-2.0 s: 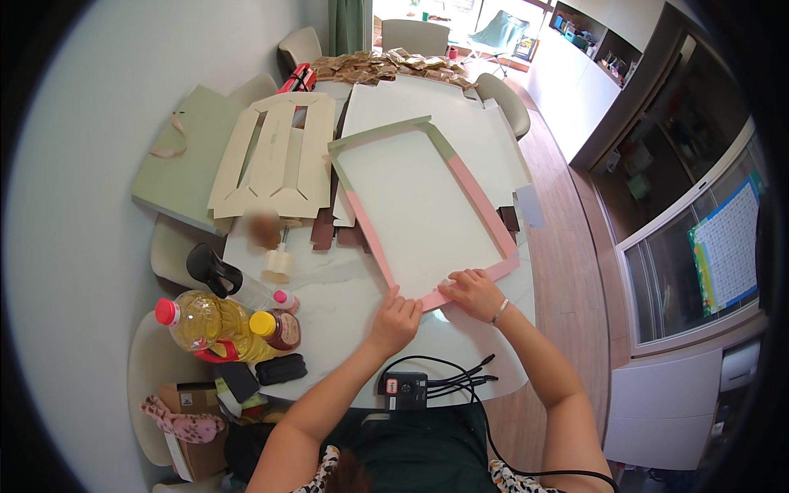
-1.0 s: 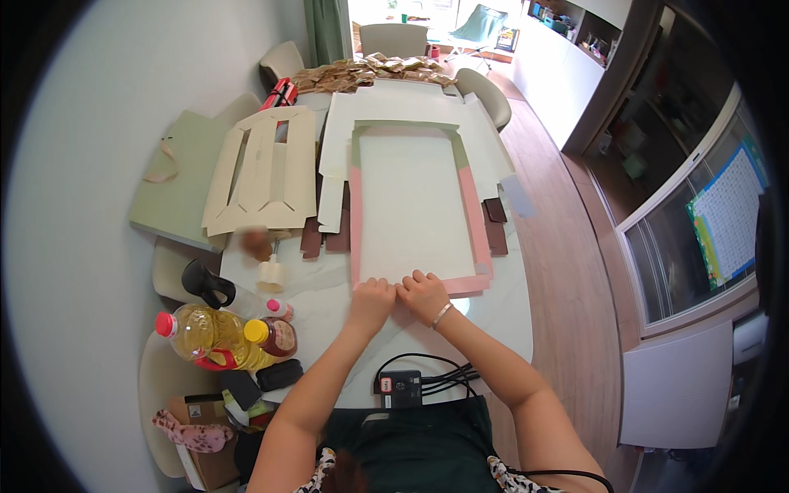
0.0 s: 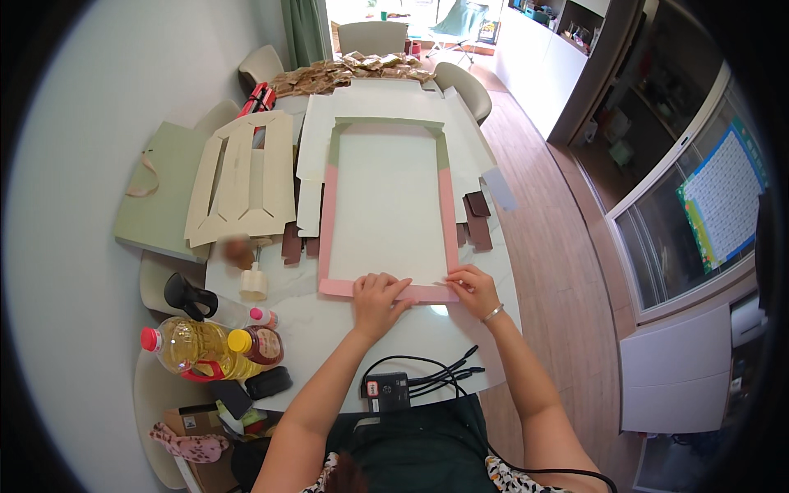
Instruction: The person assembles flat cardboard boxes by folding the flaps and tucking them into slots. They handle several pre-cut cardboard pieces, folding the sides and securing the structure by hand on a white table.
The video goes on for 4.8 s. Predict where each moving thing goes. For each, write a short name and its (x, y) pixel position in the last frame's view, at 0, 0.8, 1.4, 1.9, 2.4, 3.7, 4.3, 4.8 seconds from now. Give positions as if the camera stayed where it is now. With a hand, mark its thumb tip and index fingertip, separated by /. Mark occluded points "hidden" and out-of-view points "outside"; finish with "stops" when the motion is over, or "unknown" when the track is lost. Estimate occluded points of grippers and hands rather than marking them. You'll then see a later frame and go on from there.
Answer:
pink and green cardboard box tray: (388, 206) (390, 201) (386, 201) (391, 200) (394, 201) (371, 206) (382, 208) (383, 214)
left hand: (412, 302)/(406, 282) (409, 295)/(405, 267) (408, 292)/(406, 284) (365, 291)/(360, 289) (350, 288)/(344, 287) (391, 304)/(390, 299) (363, 303)/(368, 303) (343, 296)/(337, 288)
right hand: (452, 282)/(450, 279) (450, 290)/(447, 280) (454, 282)/(450, 281) (407, 282)/(406, 282) (403, 284)/(396, 282) (413, 302)/(414, 301) (403, 290)/(401, 288) (372, 299)/(372, 298)

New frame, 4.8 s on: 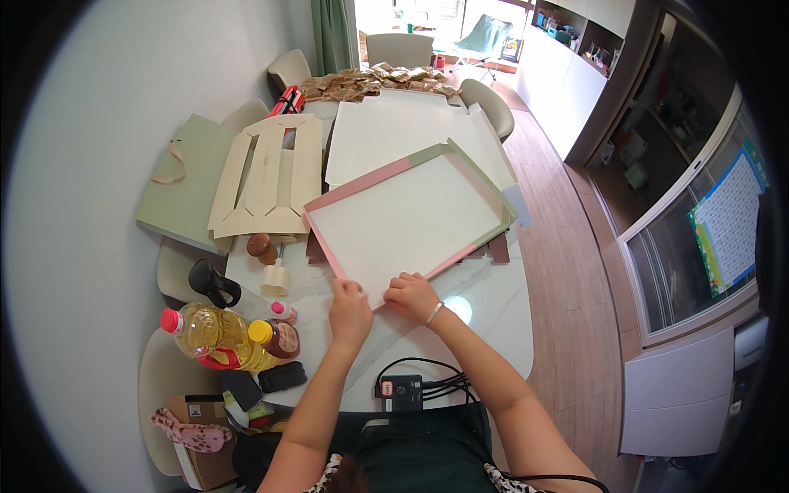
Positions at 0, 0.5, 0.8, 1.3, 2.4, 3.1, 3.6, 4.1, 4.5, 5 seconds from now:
pink and green cardboard box tray: (407, 222) (414, 224) (417, 222) (419, 234) (414, 232) (415, 226) (410, 222) stops
left hand: (362, 298)/(357, 290) (334, 279)/(332, 267) (324, 266)/(323, 246) (322, 271)/(320, 256) (392, 287)/(395, 285) (431, 292)/(432, 291) (446, 299)/(447, 296) (462, 306)/(465, 304) stops
right hand: (390, 303)/(390, 302) (403, 289)/(402, 287) (424, 280)/(423, 280) (413, 292)/(413, 293) (450, 295)/(448, 291) (459, 291)/(459, 286) (464, 292)/(463, 290) (487, 282)/(491, 280) (479, 281)/(485, 279) (470, 282)/(482, 280)

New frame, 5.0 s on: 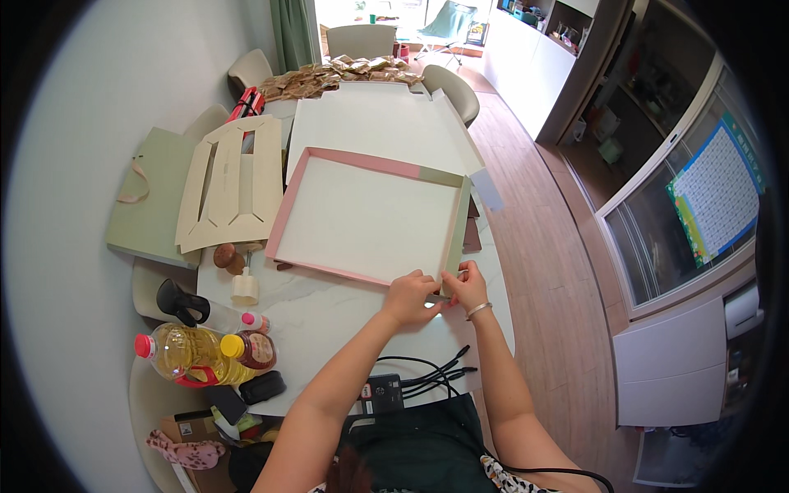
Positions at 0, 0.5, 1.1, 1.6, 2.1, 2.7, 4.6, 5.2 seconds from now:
left hand: (437, 298)/(435, 294) (442, 300)/(438, 292) (445, 305)/(438, 301) (409, 306)/(412, 302) (397, 309)/(403, 303) (405, 293)/(409, 292) (421, 301)/(422, 297) (419, 300)/(421, 298)
right hand: (442, 273)/(455, 270) (443, 275)/(455, 268) (445, 277)/(448, 273) (430, 275)/(427, 280) (455, 270)/(451, 266) (440, 277)/(438, 275) (440, 289)/(438, 290) (435, 296)/(437, 297)

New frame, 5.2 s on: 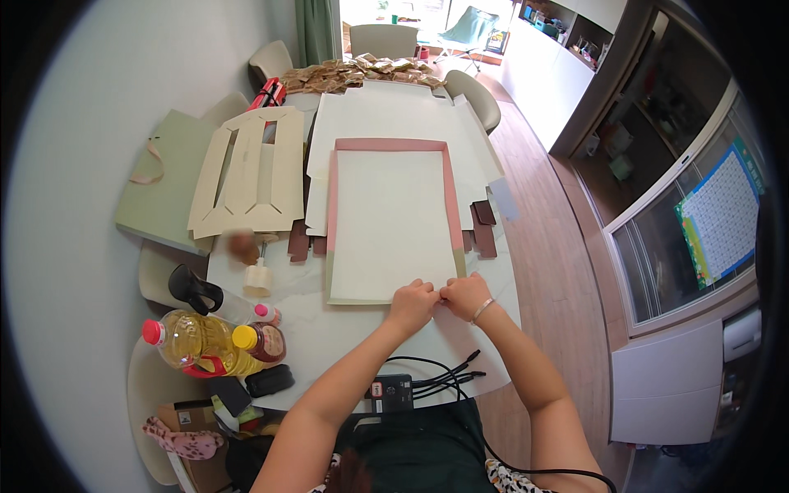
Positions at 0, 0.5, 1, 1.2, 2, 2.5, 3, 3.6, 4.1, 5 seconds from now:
pink and green cardboard box tray: (393, 221) (393, 220) (393, 220) (394, 218) (391, 199) (334, 146) (285, 121) (359, 117) (312, 150) (250, 179)
cream slotted cardboard insert: (250, 169) (250, 169) (250, 169) (250, 169) (250, 169) (250, 169) (250, 169) (245, 161) (232, 105) (277, 146)
left hand: (432, 303)/(435, 301) (427, 306)/(430, 302) (415, 305)/(419, 303) (418, 307)/(418, 297) (325, 260)/(320, 250) (258, 202)/(248, 197) (281, 221)/(269, 221) (265, 184)/(255, 183) (266, 106)/(235, 85) (335, 172)/(315, 143)
right hand: (448, 300)/(450, 301) (443, 303)/(444, 302) (447, 301)/(446, 302) (446, 304)/(446, 306) (463, 270)/(461, 262) (417, 210)/(412, 192) (354, 179)/(357, 161) (417, 183)/(422, 167) (366, 194)/(371, 177) (314, 209)/(307, 209)

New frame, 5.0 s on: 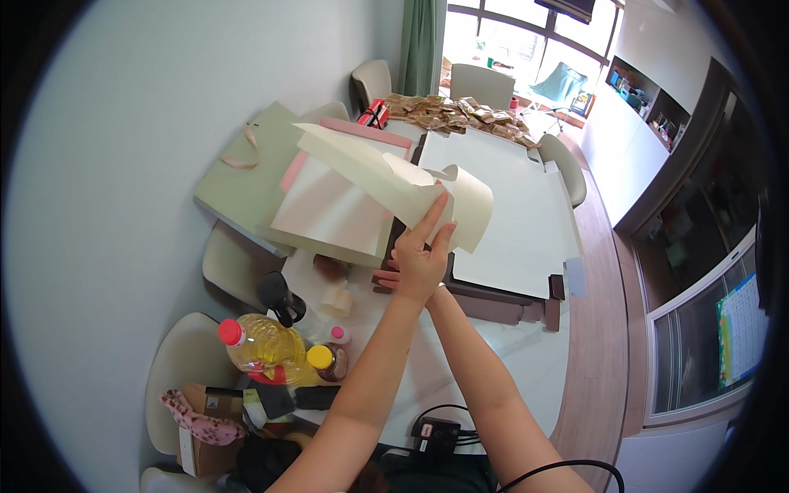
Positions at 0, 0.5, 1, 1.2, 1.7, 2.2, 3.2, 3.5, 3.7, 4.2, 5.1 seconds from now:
cream slotted cardboard insert: (401, 182) (457, 218) (501, 282) (502, 285) (487, 229) (343, 180) (361, 204) stops
large white flat box blank: (496, 206) (496, 206) (496, 206) (496, 206) (496, 206) (496, 206) (496, 206) (509, 208) (518, 207) (540, 202) (532, 232)
left hand: (453, 227)/(443, 194) (488, 279)/(493, 251) (464, 329)/(453, 312) (440, 316)/(437, 313) (428, 275)/(426, 266) (313, 220)/(313, 220) (452, 279)/(446, 278) (472, 265)/(467, 264) (492, 264)/(488, 261) (511, 298)/(505, 280) (479, 258)/(475, 230)
right hand: (406, 245)/(396, 241) (549, 257)/(514, 247) (539, 316)/(546, 302) (532, 325)/(542, 310) (531, 274)/(540, 257) (398, 239)/(411, 214) (508, 295)/(504, 295) (524, 282)/(517, 282) (544, 267)/(538, 268) (594, 247)/(592, 240) (580, 285)/(581, 270)

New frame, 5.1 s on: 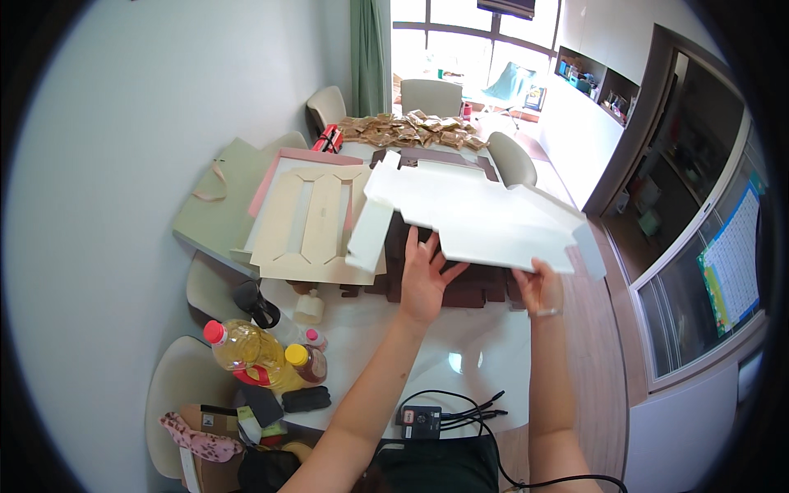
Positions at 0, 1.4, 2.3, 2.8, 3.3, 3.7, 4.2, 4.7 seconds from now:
large white flat box blank: (471, 216) (462, 256) (472, 262) (459, 263) (481, 257) (504, 246) (497, 209) (484, 190)
left hand: (421, 245)/(420, 225) (387, 310)/(376, 300) (399, 272)/(410, 277) (354, 276)/(382, 278) (416, 293)/(425, 292) (452, 286)/(460, 286) (478, 297)/(480, 287) (482, 289)/(478, 270)
right hand: (534, 260)/(534, 246) (498, 346)/(496, 340) (505, 355)/(505, 345) (494, 358)/(494, 348) (541, 337)/(550, 321) (568, 333)/(579, 315) (587, 291)/(595, 273) (587, 262)/(592, 248)

